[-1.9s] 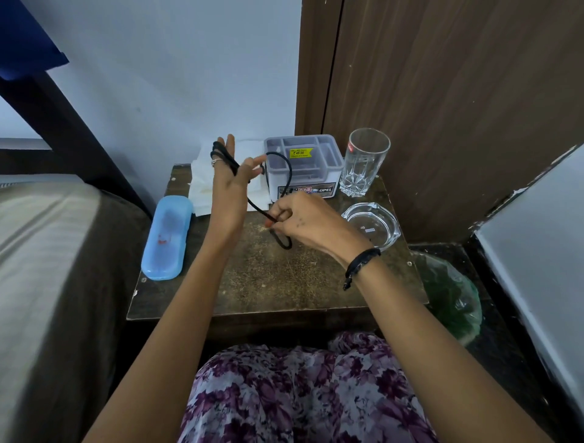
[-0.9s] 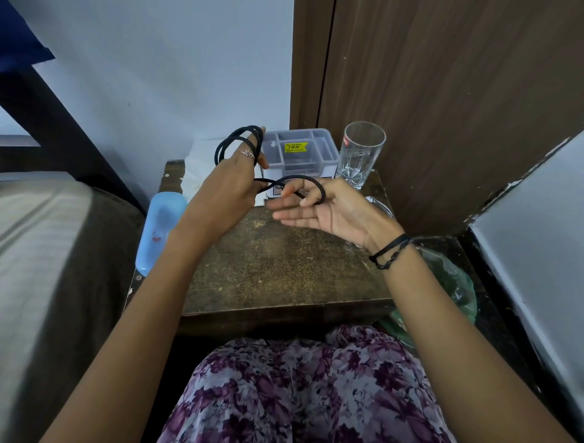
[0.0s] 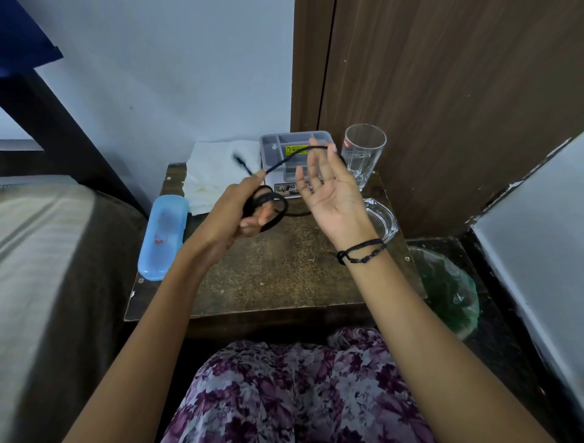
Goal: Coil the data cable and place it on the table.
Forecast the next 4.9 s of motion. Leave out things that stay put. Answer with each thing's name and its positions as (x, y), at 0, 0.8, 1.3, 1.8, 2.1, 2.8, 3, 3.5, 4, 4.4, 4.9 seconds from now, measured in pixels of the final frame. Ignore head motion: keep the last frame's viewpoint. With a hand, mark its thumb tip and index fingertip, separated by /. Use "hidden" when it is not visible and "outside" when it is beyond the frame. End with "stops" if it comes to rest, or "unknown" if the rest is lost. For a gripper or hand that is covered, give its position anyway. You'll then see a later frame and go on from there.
black data cable: (269, 201) (245, 164) (283, 199) (253, 189) (247, 170) (276, 199) (284, 209) (276, 191) (284, 208) (287, 208) (283, 212)
grey plastic storage box: (294, 161) (294, 161) (294, 161) (302, 175) (306, 179) stops
left hand: (266, 170)/(264, 222) (264, 161)/(273, 151) (277, 182)/(267, 212) (247, 165)/(249, 147) (270, 166)/(274, 145) (301, 205)/(287, 231) (289, 198)/(274, 230) (258, 164)/(252, 205) (274, 178)/(282, 206) (284, 204)/(289, 201) (281, 214)/(279, 215)
right hand: (324, 147)/(314, 142) (289, 176)/(276, 171) (295, 174)/(295, 165) (271, 212)/(271, 201) (277, 205)/(269, 195) (278, 169)/(270, 168) (268, 172)/(266, 170) (281, 194)/(273, 166) (289, 188)/(275, 188) (295, 189)/(281, 190) (286, 212)/(282, 203)

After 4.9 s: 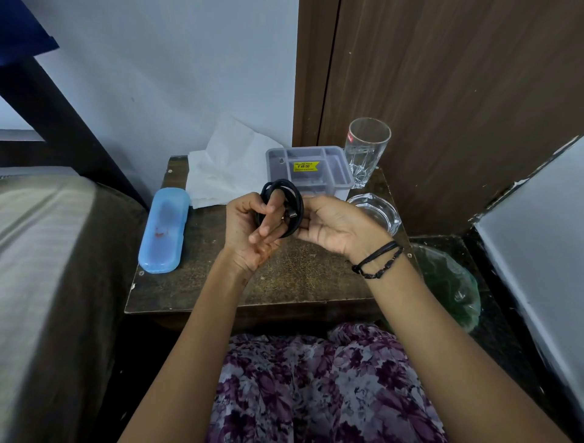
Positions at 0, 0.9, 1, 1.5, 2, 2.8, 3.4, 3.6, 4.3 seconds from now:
black data cable: (285, 206) (268, 194) (269, 192) (216, 209) (248, 193) (249, 200) (266, 200) (267, 198) (235, 227)
left hand: (282, 208)/(280, 209) (260, 203)/(259, 206) (261, 200)/(258, 202) (207, 217)/(205, 218) (241, 201)/(241, 204) (243, 206)/(239, 215) (253, 210)/(264, 192) (262, 205)/(273, 196) (221, 222)/(219, 206)
right hand: (288, 207)/(284, 197) (274, 223)/(280, 200) (275, 213)/(278, 198) (345, 162)/(341, 159) (262, 187)/(263, 186) (271, 206)/(257, 189) (290, 204)/(282, 182) (291, 202)/(282, 186) (247, 228)/(240, 222)

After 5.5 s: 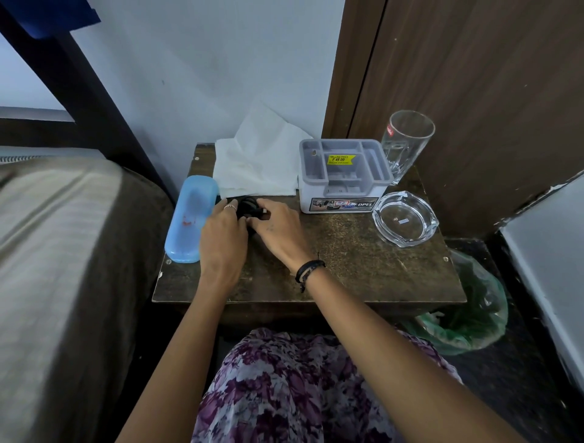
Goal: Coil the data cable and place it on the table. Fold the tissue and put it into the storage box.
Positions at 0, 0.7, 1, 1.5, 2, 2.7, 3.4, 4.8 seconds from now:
white tissues: (261, 155) (261, 155) (261, 155) (261, 155) (249, 151) (243, 159) (237, 133) (325, 255)
left hand: (238, 214)/(236, 203) (253, 182)/(263, 171) (241, 148)/(241, 145) (236, 145)/(234, 145) (228, 155)/(223, 154) (228, 168)/(204, 161) (223, 132)/(210, 130) (289, 255)/(275, 234)
right hand: (252, 215)/(250, 206) (279, 177)/(265, 172) (271, 142)/(264, 141) (259, 144)/(284, 136) (263, 160)/(282, 146) (273, 166)/(285, 147) (268, 133)/(281, 121) (345, 241)/(354, 226)

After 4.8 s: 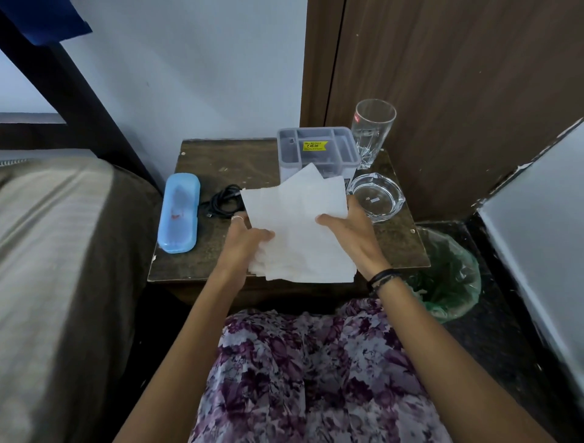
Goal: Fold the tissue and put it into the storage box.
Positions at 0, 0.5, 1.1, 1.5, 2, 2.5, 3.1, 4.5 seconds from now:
white tissues: (297, 226) (302, 228) (299, 232) (297, 231) (302, 224) (306, 219) (303, 206) (327, 168)
left hand: (270, 232)/(258, 216) (277, 221)/(269, 220) (273, 226)/(257, 204) (268, 227)/(260, 196) (273, 216)/(268, 212) (274, 211)/(271, 211) (279, 197)/(278, 177) (329, 204)/(320, 179)
right hand: (319, 216)/(327, 204) (320, 191)/(347, 210) (324, 209)/(325, 218) (319, 213)/(326, 205) (320, 206)/(325, 205) (321, 204)/(327, 206) (315, 208)/(316, 194) (317, 189)/(309, 177)

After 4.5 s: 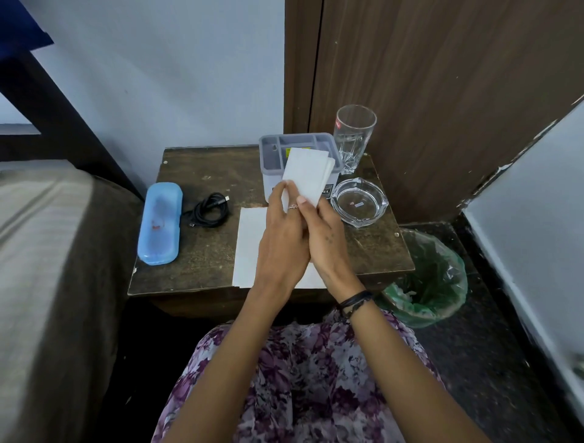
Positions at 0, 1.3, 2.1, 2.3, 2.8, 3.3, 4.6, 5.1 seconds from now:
white tissues: (307, 176) (288, 203) (306, 91) (304, 81) (301, 92) (304, 103) (297, 103) (300, 107)
left hand: (310, 212)/(301, 187) (276, 219)/(276, 211) (284, 122)/(286, 101) (283, 111)/(282, 97) (284, 124)/(285, 108) (278, 133)/(283, 116) (284, 127)/(282, 99) (281, 136)/(280, 118)
right hand: (298, 197)/(289, 186) (293, 223)/(291, 196) (313, 120)/(313, 101) (309, 110)/(309, 90) (311, 128)/(309, 95) (314, 129)/(311, 109) (302, 130)/(305, 106) (302, 129)/(303, 108)

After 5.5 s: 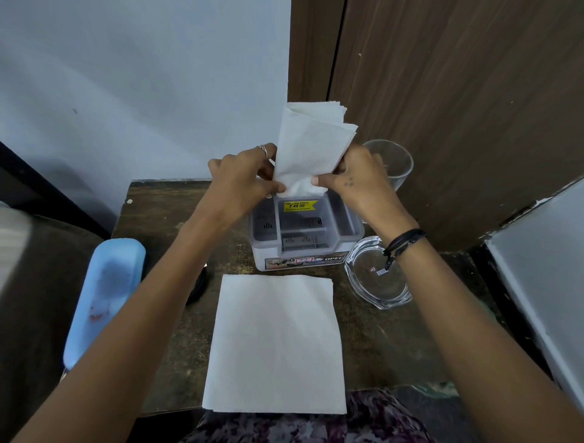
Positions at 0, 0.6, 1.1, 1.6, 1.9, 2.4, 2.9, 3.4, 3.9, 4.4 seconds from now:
white tissues: (310, 150) (311, 159) (302, 162) (304, 166) stops
left hand: (283, 181)/(279, 162) (286, 180)/(279, 168) (283, 171)/(273, 164) (286, 175)/(278, 173) (283, 180)/(276, 168) (300, 226)/(312, 216) (266, 357)/(272, 326) (260, 330)/(270, 328) (258, 319)/(248, 330) (235, 348)/(209, 317)
right hand: (310, 176)/(316, 155) (310, 173)/(315, 142) (305, 179)/(313, 147) (316, 182)/(322, 143) (312, 182)/(323, 146) (319, 213)/(322, 199) (321, 334)/(336, 306) (291, 341)/(315, 301) (296, 344)/(274, 318) (313, 348)/(345, 298)

